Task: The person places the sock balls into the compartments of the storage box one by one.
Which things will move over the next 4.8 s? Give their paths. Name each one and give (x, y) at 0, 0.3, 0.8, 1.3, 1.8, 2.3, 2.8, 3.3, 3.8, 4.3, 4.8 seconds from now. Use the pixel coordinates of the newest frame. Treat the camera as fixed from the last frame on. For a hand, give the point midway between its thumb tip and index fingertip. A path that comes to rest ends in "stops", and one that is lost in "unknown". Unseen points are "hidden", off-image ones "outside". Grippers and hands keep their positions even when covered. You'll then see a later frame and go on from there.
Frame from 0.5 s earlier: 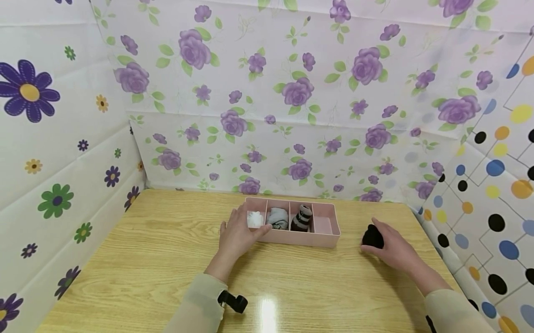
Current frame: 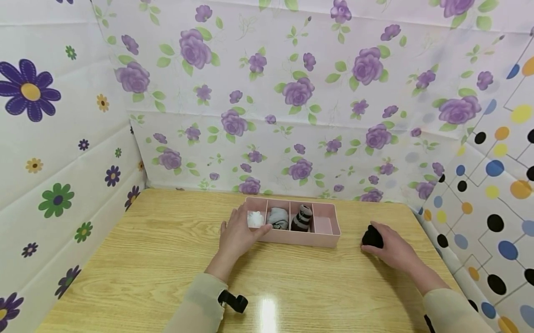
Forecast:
black sock ball: (373, 237) (372, 237) (372, 237) (372, 237) (371, 232) (364, 225) (355, 219) (345, 216) (336, 214) (327, 214) (325, 217)
right hand: (361, 233) (361, 233) (360, 233) (360, 233) (359, 227) (352, 220) (344, 214) (335, 210) (326, 210) (319, 210) (316, 213)

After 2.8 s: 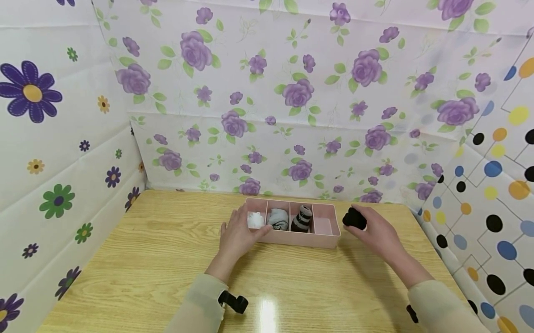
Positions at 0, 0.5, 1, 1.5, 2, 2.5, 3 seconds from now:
black sock ball: (355, 219) (345, 216) (336, 214) (328, 214) (325, 217) (325, 219) (325, 224)
right hand: (343, 214) (335, 211) (326, 210) (319, 210) (316, 213) stops

